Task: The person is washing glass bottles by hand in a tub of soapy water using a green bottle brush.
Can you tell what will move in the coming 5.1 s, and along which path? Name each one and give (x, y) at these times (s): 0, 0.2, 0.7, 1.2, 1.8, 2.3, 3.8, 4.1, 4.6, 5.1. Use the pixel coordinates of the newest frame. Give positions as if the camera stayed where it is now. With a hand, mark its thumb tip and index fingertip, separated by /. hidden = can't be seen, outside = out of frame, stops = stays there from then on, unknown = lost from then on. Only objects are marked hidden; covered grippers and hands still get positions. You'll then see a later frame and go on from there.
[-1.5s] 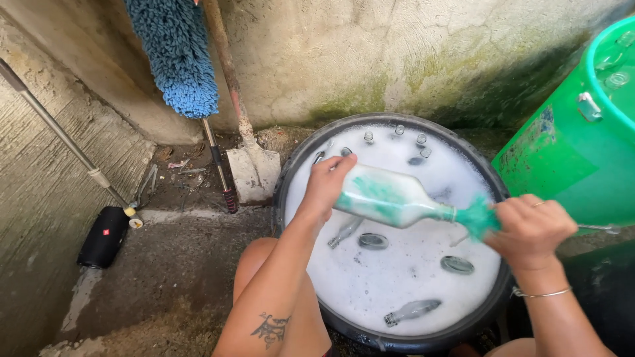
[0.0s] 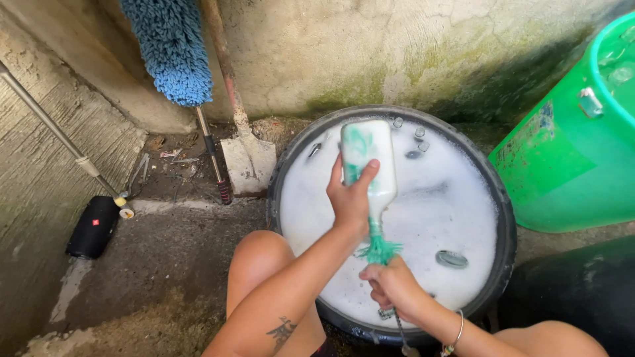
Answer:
flat clear glass bottle: (370, 169) (357, 166) (370, 173) (380, 174) (389, 162) (373, 150) (364, 172) (361, 164) (371, 178) (370, 167)
green bottle brush: (378, 250) (377, 252) (385, 250) (384, 252) (387, 248) (386, 253) (381, 264) (380, 264) (382, 254) (377, 251)
left hand: (375, 162)/(349, 148) (361, 162)/(334, 150) (379, 173)/(346, 156) (387, 174)/(365, 163) (408, 180)/(378, 167) (380, 164)/(366, 162) (383, 180)/(368, 182) (380, 170)/(364, 171) (394, 191)/(369, 175) (393, 180)/(366, 162)
right hand: (360, 274)/(386, 279) (362, 279)/(385, 276) (370, 271)/(386, 267) (357, 265)/(386, 268) (363, 266)/(382, 276) (367, 275)/(384, 285) (360, 291)/(387, 294) (364, 289)/(392, 297) (368, 278)/(372, 277) (357, 276)/(382, 280)

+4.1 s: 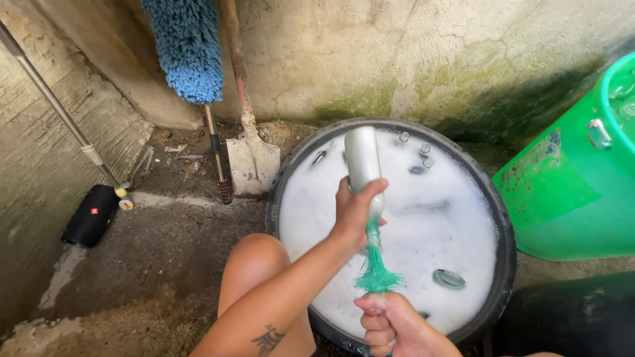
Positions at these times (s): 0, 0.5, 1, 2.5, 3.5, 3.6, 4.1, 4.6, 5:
flat clear glass bottle: (366, 175) (374, 190) (375, 178) (363, 187) (365, 172) (355, 171) (355, 174) (357, 186) (355, 185)
green bottle brush: (377, 276) (379, 266) (375, 263) (379, 268) (388, 272) (384, 270) (385, 266) stops
left hand: (384, 182)/(368, 181) (398, 204)/(372, 186) (397, 194)/(371, 172) (384, 196)/(364, 193) (378, 176)/(367, 177) (367, 170)/(360, 176) (362, 164)/(359, 169) (371, 180)/(360, 185) (363, 177)/(359, 184)
right hand: (358, 301)/(387, 311) (363, 289)/(367, 289) (352, 286)/(377, 292) (365, 291)/(371, 284) (372, 301)/(390, 297) (370, 300)/(391, 295) (374, 291)/(397, 293) (379, 288)/(400, 291) (377, 291)/(401, 295)

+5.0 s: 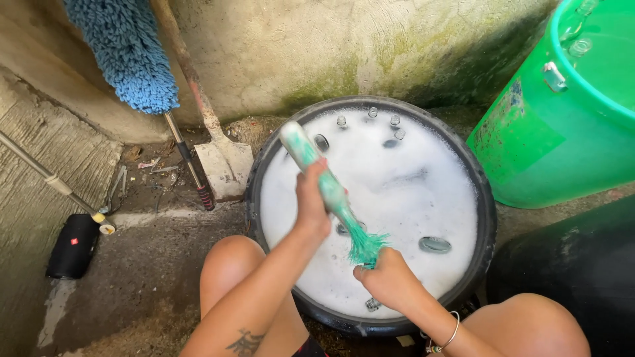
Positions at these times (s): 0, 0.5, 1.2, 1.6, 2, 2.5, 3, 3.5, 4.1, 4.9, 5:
flat clear glass bottle: (316, 171) (331, 181) (332, 173) (333, 181) (321, 176) (300, 164) (312, 182) (308, 174) (335, 176) (359, 162) (370, 160)
left hand: (322, 161)/(322, 168) (342, 174)/(337, 182) (345, 179)/(337, 175) (342, 179)/(337, 172) (333, 173)/(321, 163) (309, 156)/(295, 148) (324, 176)/(304, 170) (318, 164)/(314, 160) (366, 192)/(348, 186) (370, 201)/(381, 198) (379, 202)/(392, 199)
right hand: (357, 271)/(380, 271) (359, 270)/(378, 270) (354, 270)/(377, 274) (355, 270)/(375, 278) (355, 267)/(378, 272) (354, 268)/(375, 275) (362, 263)/(378, 270) (364, 260)/(385, 265) (369, 257)/(383, 262) (349, 260)/(365, 263) (354, 258)/(369, 260)

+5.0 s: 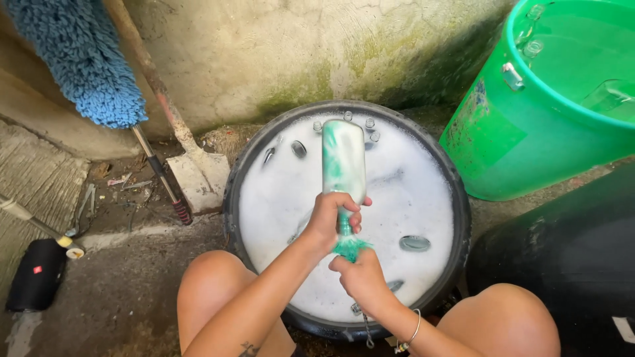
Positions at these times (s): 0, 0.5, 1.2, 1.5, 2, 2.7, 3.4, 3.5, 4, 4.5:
flat clear glass bottle: (343, 167) (328, 157) (324, 175) (316, 172) (323, 168) (303, 179) (313, 182) (320, 173) (316, 178) (305, 170)
green bottle brush: (348, 247) (355, 249) (358, 258) (365, 236) (359, 255) (345, 251) (349, 273) (352, 262) (348, 261) (351, 246)
left hand: (354, 208)/(368, 203) (317, 197)/(360, 182) (317, 190)/(357, 171) (339, 182)/(329, 177) (318, 216)/(361, 188) (310, 174)/(305, 169) (300, 171)/(344, 181) (296, 165)/(333, 175) (324, 182)/(342, 169) (309, 179)/(331, 157)
right hand: (334, 265)/(349, 266) (340, 281)/(368, 277) (343, 283)/(356, 280) (368, 254)/(379, 261) (344, 280)/(365, 268) (340, 266)/(355, 275) (345, 314)/(362, 298) (343, 295)/(362, 289) (341, 293)/(365, 288) (342, 277)/(357, 273)

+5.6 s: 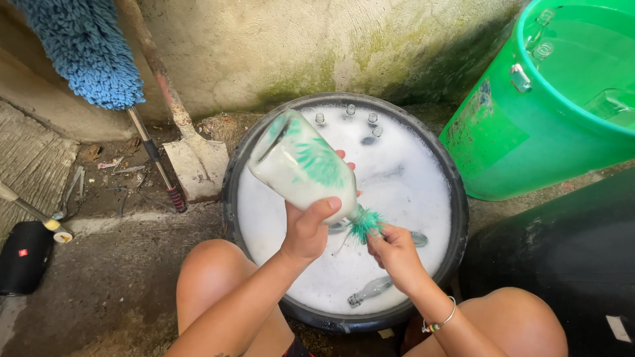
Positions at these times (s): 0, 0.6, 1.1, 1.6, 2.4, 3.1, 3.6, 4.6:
flat clear glass bottle: (305, 171) (313, 205) (309, 164) (306, 167) (313, 146) (313, 149) (297, 176) (304, 193)
green bottle brush: (364, 224) (352, 280) (355, 231) (357, 227) (353, 235) (356, 241) (344, 240) (385, 225)
left hand: (341, 202)/(326, 155) (298, 257)/(362, 198) (328, 170)/(320, 162) (322, 169)/(326, 171) (296, 153)/(325, 147) (288, 146)/(322, 149) (285, 142)/(290, 154) (279, 141)/(280, 165)
right hand: (371, 233)/(373, 245) (357, 283)/(366, 292) (370, 223)/(356, 238) (364, 233)/(372, 253) (357, 241)/(364, 261) (364, 247)/(362, 274) (353, 250)/(361, 268) (392, 230)/(402, 228)

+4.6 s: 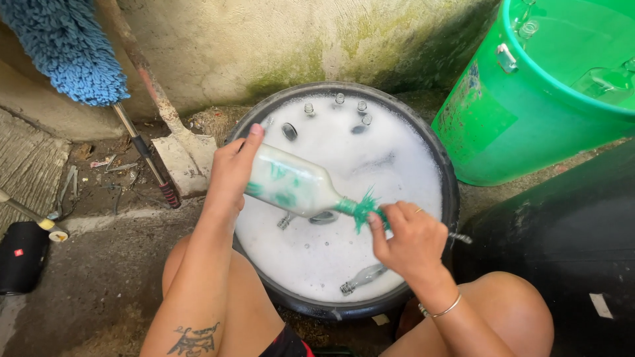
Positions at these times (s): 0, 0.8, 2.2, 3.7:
flat clear glass bottle: (286, 182) (290, 187) (305, 140) (313, 204)
green bottle brush: (366, 212) (356, 228) (343, 213) (399, 218)
left hand: (257, 131)/(261, 155) (261, 136)/(263, 157) (311, 156)/(284, 150) (296, 223)/(290, 189)
right hand: (373, 217)/(383, 215) (368, 230)/(372, 256) (350, 212)/(348, 240) (405, 220)/(433, 232)

